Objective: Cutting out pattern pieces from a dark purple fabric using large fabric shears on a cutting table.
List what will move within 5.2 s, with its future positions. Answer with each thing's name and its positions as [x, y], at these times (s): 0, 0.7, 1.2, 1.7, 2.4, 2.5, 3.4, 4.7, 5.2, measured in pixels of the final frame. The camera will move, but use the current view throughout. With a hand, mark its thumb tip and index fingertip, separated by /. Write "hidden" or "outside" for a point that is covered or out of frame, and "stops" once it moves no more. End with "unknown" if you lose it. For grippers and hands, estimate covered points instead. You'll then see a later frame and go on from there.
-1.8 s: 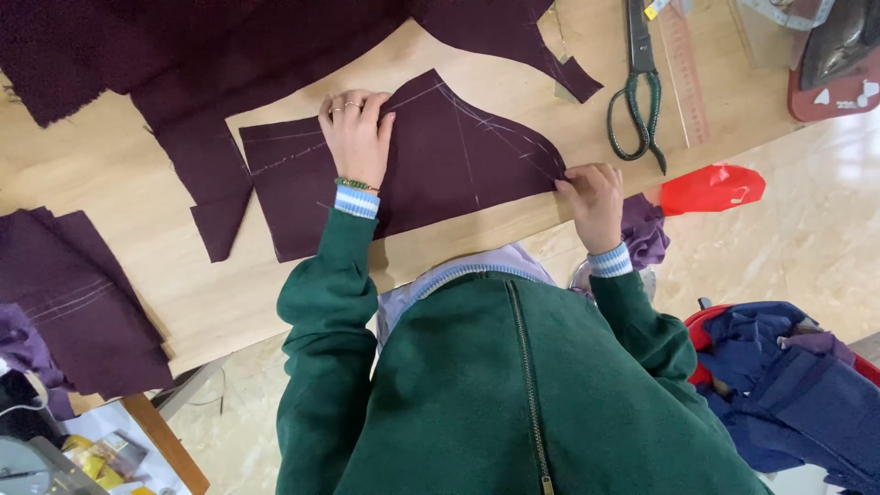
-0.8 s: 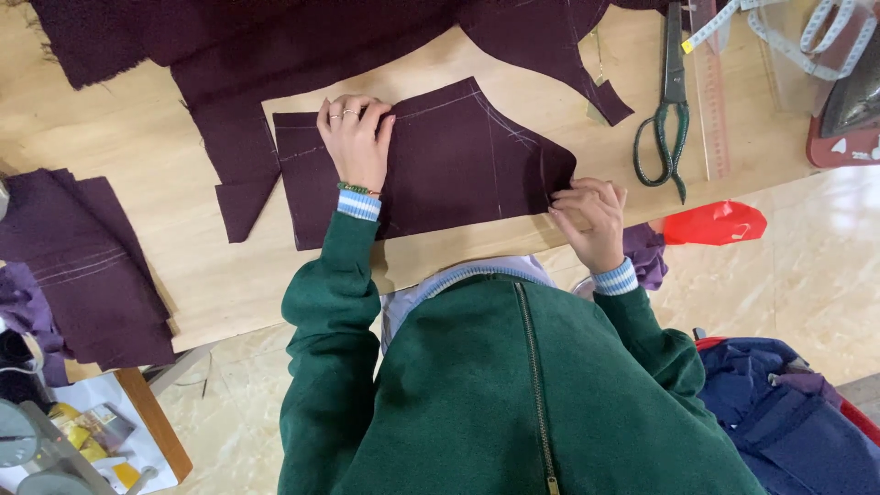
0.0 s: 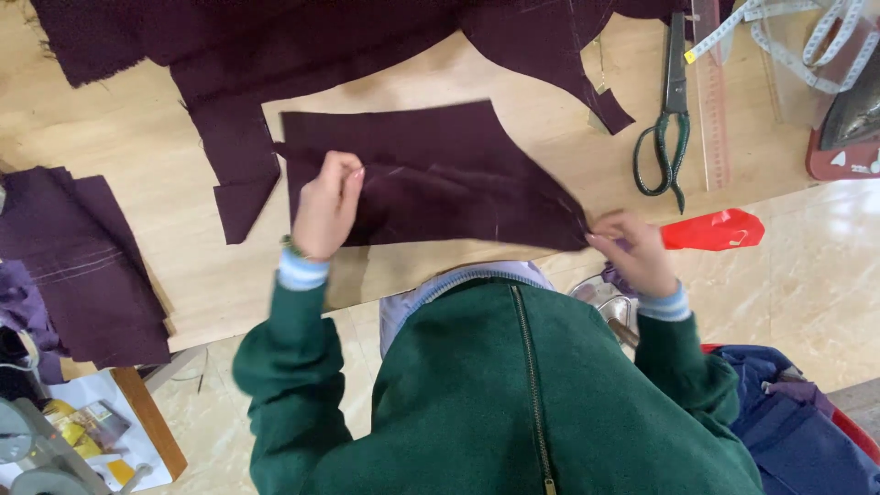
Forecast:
chalk-marked purple sleeve pattern piece: [433, 186] [409, 144] [407, 148] [283, 164] [48, 195] stops
large dark purple fabric sheet: [296, 39] [296, 39] [296, 39] [296, 39] [328, 32] [326, 33] [343, 28] [333, 66] [331, 55]
large green-handled fabric shears: [674, 110] [674, 110] [674, 110] [674, 110] [674, 110] [674, 110] [676, 118] [536, 235] [509, 214]
frayed purple fabric strip: hidden hidden hidden hidden [387, 115] [395, 154] [450, 212] [424, 248] [416, 253]
left hand: [356, 172]/[358, 169] [407, 170]/[399, 133] [455, 258]/[449, 236] unknown
right hand: [588, 241]/[592, 229] [583, 166]/[591, 152] [565, 183]/[573, 166] [560, 103]/[568, 75] [529, 109]/[531, 88] [540, 157]/[542, 142] [659, 176]/[686, 140] [596, 203]/[527, 215] [547, 189]/[515, 187]

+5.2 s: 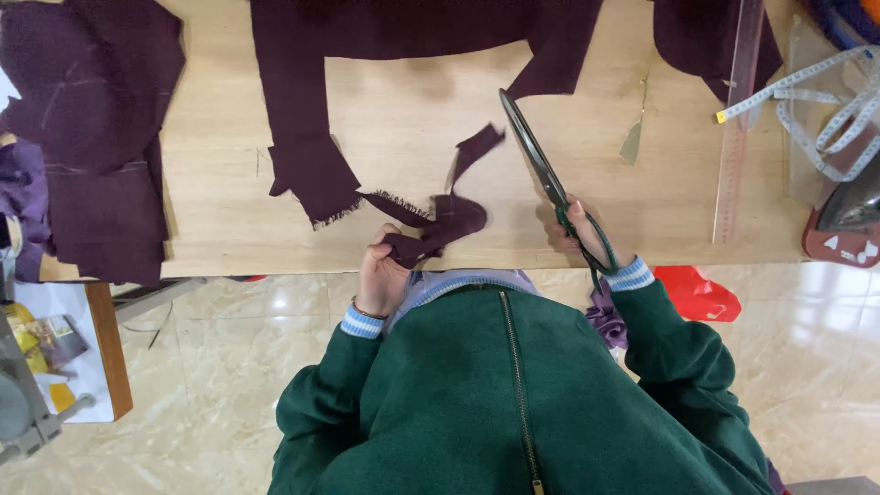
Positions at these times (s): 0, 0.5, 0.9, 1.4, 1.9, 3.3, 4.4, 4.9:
large dark purple fabric sheet: [413, 25] [413, 25] [428, 1] [418, 2] [424, 44] [470, 64] outside [467, 88]
large green-handled fabric shears: [554, 190] [666, 157] [740, 98] [739, 77] stops
frayed purple fabric strip: [443, 223] [196, 171] [203, 107] stops
left hand: [389, 244]/[395, 238] [234, 173]/[176, 167] [312, 148]/[267, 129] [280, 142]/[273, 144] [224, 216]/[209, 209] [361, 88]/[359, 82] unknown
right hand: [574, 197]/[541, 193] [636, 178]/[670, 158] [711, 128]/[755, 98] [690, 68]/[695, 46] [593, 157]/[600, 159] [559, 43]/[562, 47] outside [642, 203]/[646, 196]

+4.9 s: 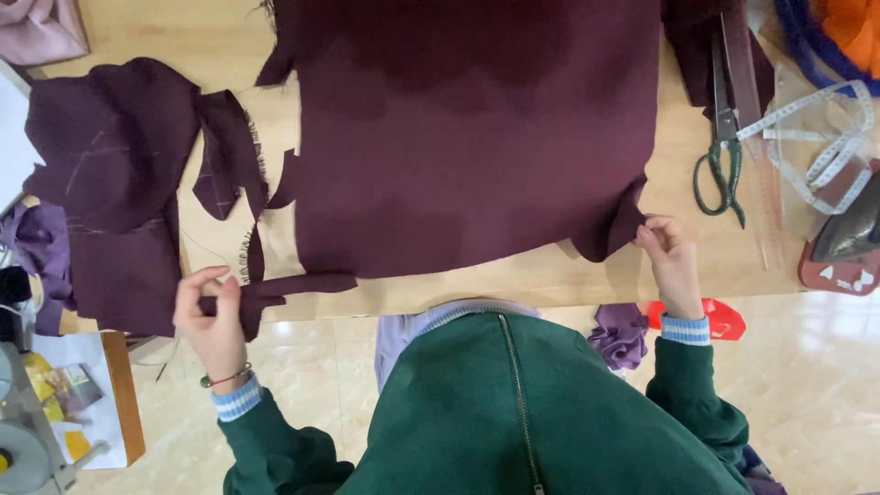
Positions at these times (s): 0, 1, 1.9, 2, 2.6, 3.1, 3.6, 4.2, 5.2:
large dark purple fabric sheet: [470, 131] [469, 121] [472, 124] [472, 133] [450, 153] [440, 147] [439, 148] [445, 175] [437, 181]
left hand: [233, 275]/[224, 268] [297, 57]/[268, 31] [363, 169]/[333, 135] [353, 179]/[324, 144] [341, 151]/[317, 118] [305, 41]/[282, 8] [324, 168]/[297, 129] [357, 279]/[338, 247] [347, 286]/[327, 260]
right hand: [642, 228]/[645, 222] [627, 215]/[638, 191] [604, 226]/[622, 199] [598, 231]/[617, 205] [591, 196]/[608, 172] [558, 62]/[573, 31] [587, 131]/[606, 97] [585, 293]/[597, 267] [607, 269]/[603, 257]

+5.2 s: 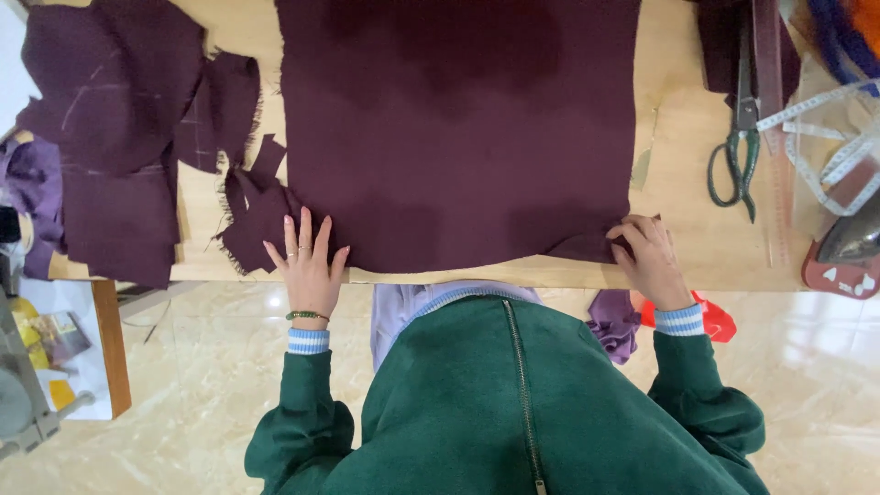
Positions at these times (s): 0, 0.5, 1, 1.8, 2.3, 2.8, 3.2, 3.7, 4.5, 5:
chalk-marked purple sleeve pattern piece: [113, 85] [113, 85] [117, 114] [429, 182] [440, 165] [431, 162] [486, 161] [513, 160] [507, 157] [584, 178]
large dark purple fabric sheet: [457, 131] [452, 99] stops
left hand: [349, 246]/[331, 219] [248, 192]/[240, 189] [107, 155]/[108, 163] [550, 227]/[555, 194] [426, 208]/[419, 185] [446, 215]/[443, 188] [423, 192]/[414, 157] [408, 173]/[393, 166] [440, 180]/[394, 132] [432, 191]/[445, 168]
right hand: [614, 251]/[611, 238] [622, 233]/[611, 227] [604, 231]/[600, 217] [600, 229]/[599, 212] [586, 183]/[585, 165] [535, 156]/[528, 152] [651, 132]/[649, 120] [529, 167]/[527, 150] [556, 160]/[551, 156] [758, 158]/[759, 142]

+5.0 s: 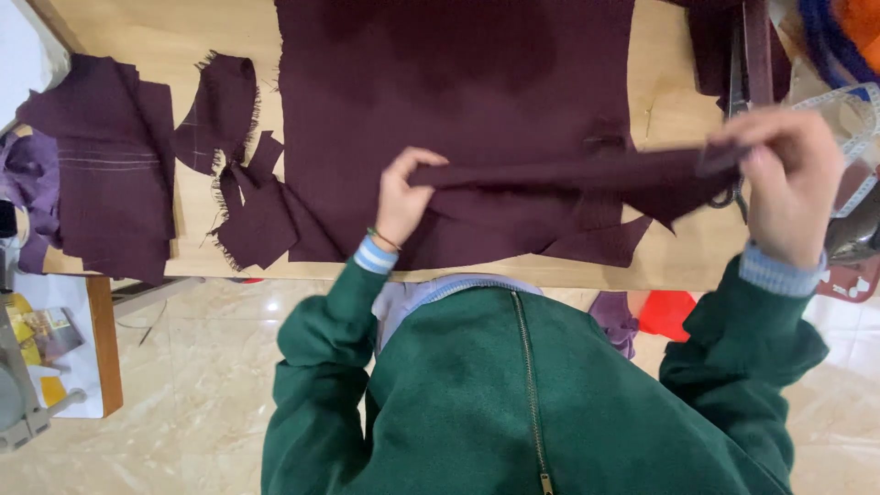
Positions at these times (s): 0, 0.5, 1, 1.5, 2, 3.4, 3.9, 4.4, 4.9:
chalk-marked purple sleeve pattern piece: [577, 176] [413, 96] [467, 95] [472, 109] [456, 110] [457, 145] [464, 142] [455, 152] [449, 152]
left hand: [429, 189]/[441, 166] [448, 208]/[427, 171] [444, 198]/[440, 191] [416, 134]/[397, 135] [364, 132]/[360, 137] [334, 222]/[324, 208] [341, 214]/[324, 197] [336, 212]/[315, 195] [301, 253]/[283, 257]
right hand: [747, 155]/[747, 139] outside [620, 141]/[623, 121] [521, 191]/[524, 178] [540, 163]/[535, 160] [518, 239]/[516, 236] [523, 238]/[523, 233] [615, 145]/[628, 133] [613, 136]/[619, 127]

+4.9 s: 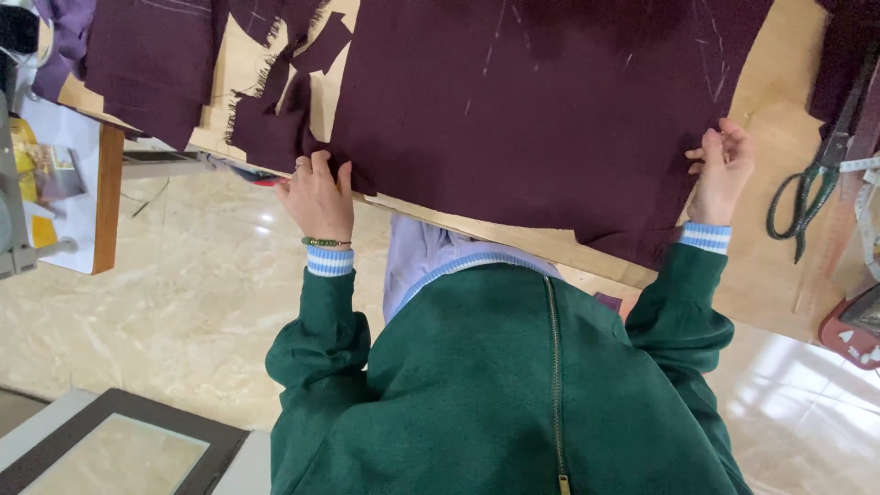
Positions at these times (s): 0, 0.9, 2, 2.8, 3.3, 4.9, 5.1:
chalk-marked purple sleeve pattern piece: [536, 96] [536, 90] [543, 104] [548, 91] [554, 95] [561, 49] [557, 54]
left hand: [346, 161]/[327, 160] [399, 127]/[388, 127] [397, 145]/[383, 144] outside outside [488, 129]/[490, 86] [487, 125]/[487, 84]
right hand: [712, 130]/[722, 122] [700, 126]/[708, 121] [700, 142]/[717, 141] [707, 135]/[719, 123] [709, 146]/[717, 135] [694, 1]/outside outside

